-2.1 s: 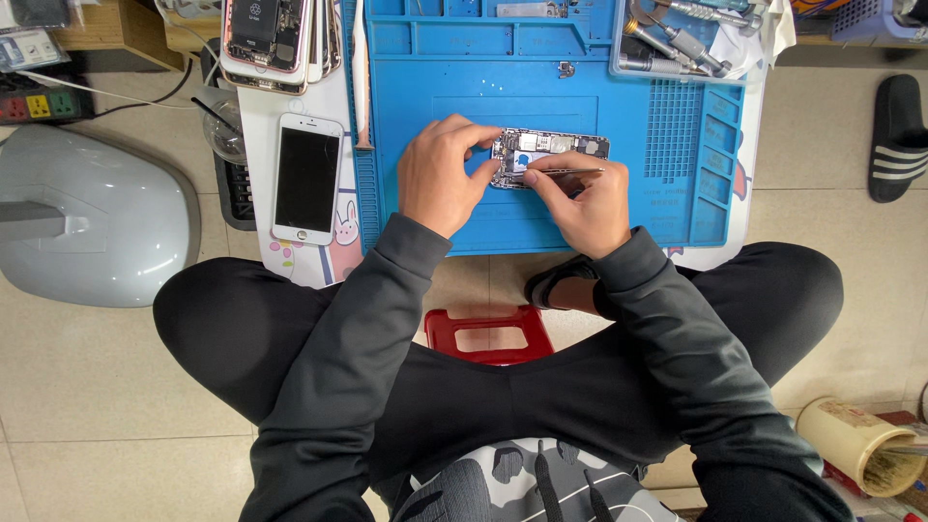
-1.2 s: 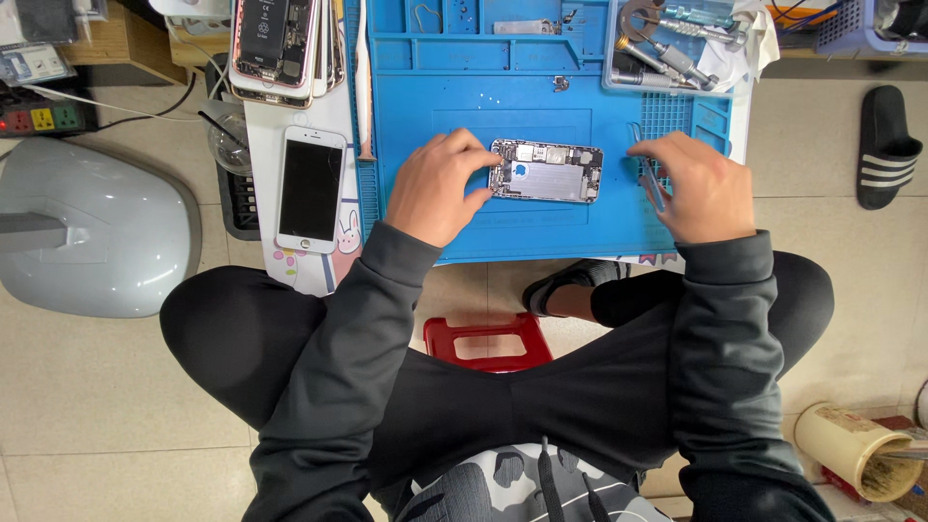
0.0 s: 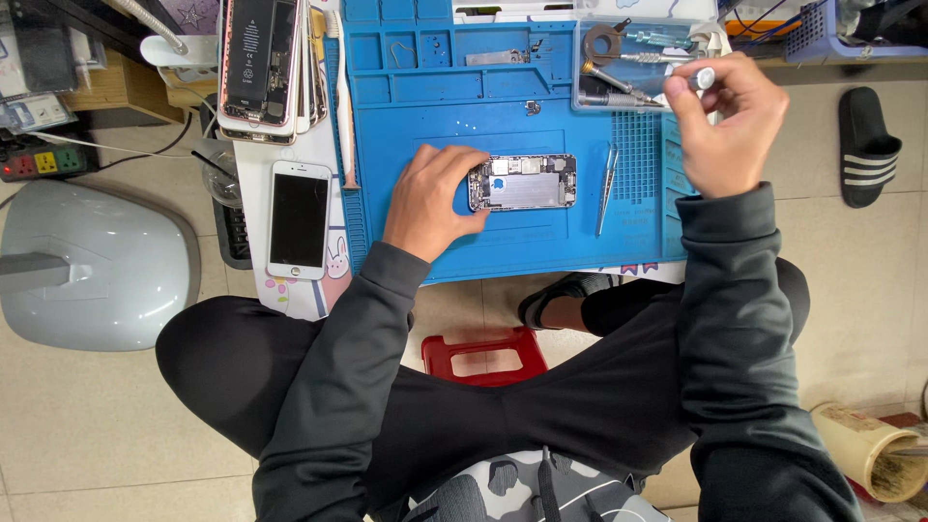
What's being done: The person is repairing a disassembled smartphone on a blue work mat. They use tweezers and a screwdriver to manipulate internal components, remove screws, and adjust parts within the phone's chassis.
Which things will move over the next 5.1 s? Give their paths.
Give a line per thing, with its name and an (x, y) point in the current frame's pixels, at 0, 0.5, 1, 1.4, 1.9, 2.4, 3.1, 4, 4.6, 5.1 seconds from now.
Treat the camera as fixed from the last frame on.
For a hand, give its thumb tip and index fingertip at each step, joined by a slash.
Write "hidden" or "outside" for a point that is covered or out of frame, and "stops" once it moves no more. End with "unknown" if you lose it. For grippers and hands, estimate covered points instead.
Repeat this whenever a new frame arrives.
silver precision screwdriver: (696, 83) (607, 120) (532, 171) (525, 175) (518, 182) (496, 174) hidden hidden hidden hidden
left hand: (485, 210)/(485, 157) (494, 205)/(491, 162) (491, 206)/(490, 182) (494, 203)/(486, 186) stops
right hand: (672, 77)/(675, 76) (581, 129)/(591, 126) (513, 174)/(509, 169) (506, 179)/(503, 173) (499, 182)/(495, 176) (478, 178)/(497, 165) (481, 177)/(472, 162) (481, 177)/(474, 165) (483, 173)/(468, 157) (481, 174)/(479, 165)

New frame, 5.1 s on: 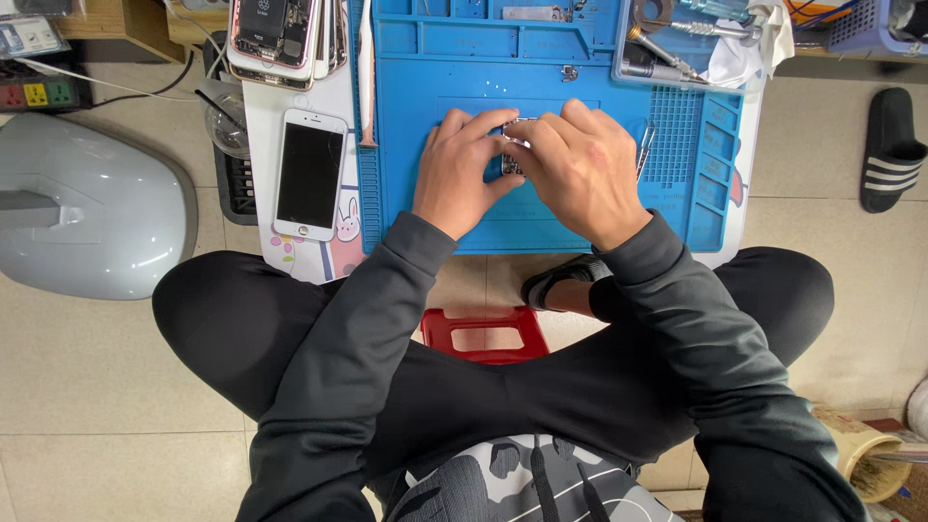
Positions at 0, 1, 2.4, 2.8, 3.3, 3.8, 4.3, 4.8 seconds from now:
metal tweezers: (644, 151) (644, 151) (644, 151) (644, 151) (641, 190) (684, 156) (678, 115) (563, 113)
silver precision screwdriver: hidden hidden (714, 44) (687, 54) stops
right hand: (515, 140)/(515, 129) (528, 125)/(523, 125) (730, 50)/(727, 38) (721, 67)/(709, 62) (637, 160)/(638, 149) (681, 151)/(679, 128) (647, 114)/(649, 107) (566, 95)/(565, 96)

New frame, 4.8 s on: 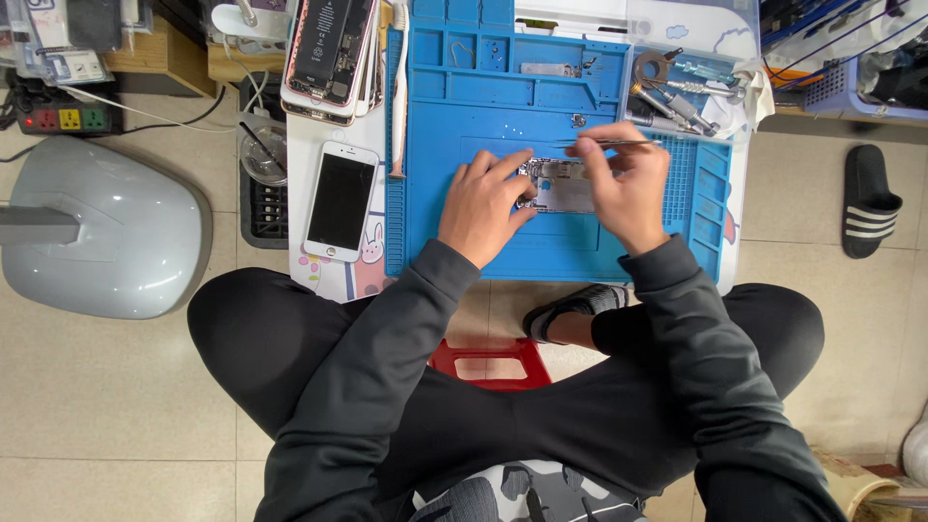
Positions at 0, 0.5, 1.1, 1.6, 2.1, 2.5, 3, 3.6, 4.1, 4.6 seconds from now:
metal tweezers: (609, 144) (552, 122) (550, 123) (552, 123) (548, 123) (559, 122) (636, 182) (623, 181) (619, 175) (617, 177)
right hand: (581, 137)/(579, 138) (536, 123)/(527, 130) (531, 125)/(526, 134) (533, 123)/(525, 133) (531, 125)/(525, 133) (538, 122)/(529, 136) (613, 175)/(602, 186) (569, 183)/(561, 195) stops

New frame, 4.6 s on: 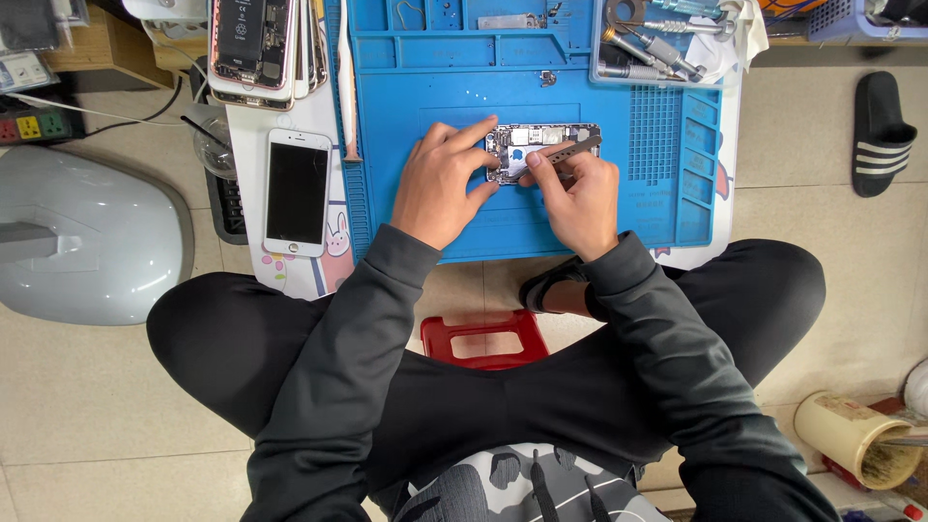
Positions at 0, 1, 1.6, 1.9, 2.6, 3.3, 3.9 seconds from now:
metal tweezers: (563, 154) (618, 157) (653, 170) (652, 191) (631, 178) stops
silver precision screwdriver: (664, 51) (664, 51) (664, 51) (664, 51) (660, 44) (640, 115) (640, 106)
right hand: (535, 151)/(528, 164) (594, 142)/(588, 125) (640, 188)/(643, 173) (644, 157)/(648, 148) (668, 49)/(670, 34) (625, 115)/(625, 102) (622, 109)/(625, 100)

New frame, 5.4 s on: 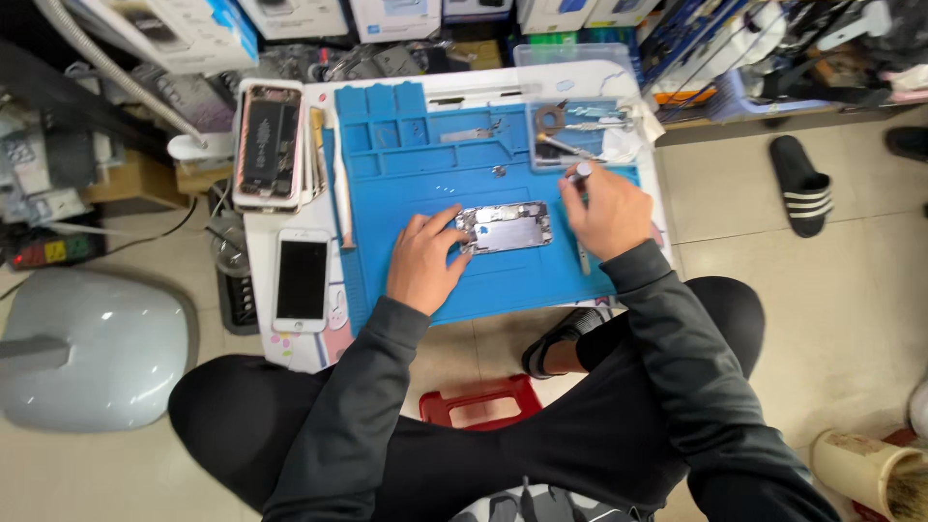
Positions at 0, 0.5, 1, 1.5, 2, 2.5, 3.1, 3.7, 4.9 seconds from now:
silver precision screwdriver: (579, 174) (519, 204) (497, 226) (490, 231) (480, 235) (455, 227) (456, 228) hidden (585, 129)
right hand: (565, 182)/(573, 177) (501, 209)/(498, 210) (482, 237)/(481, 231) (476, 237)/(478, 232) (468, 235)/(469, 231) (466, 221)/(462, 222) (463, 230)/(462, 220) (465, 228)/(456, 224) (603, 130)/(603, 129)

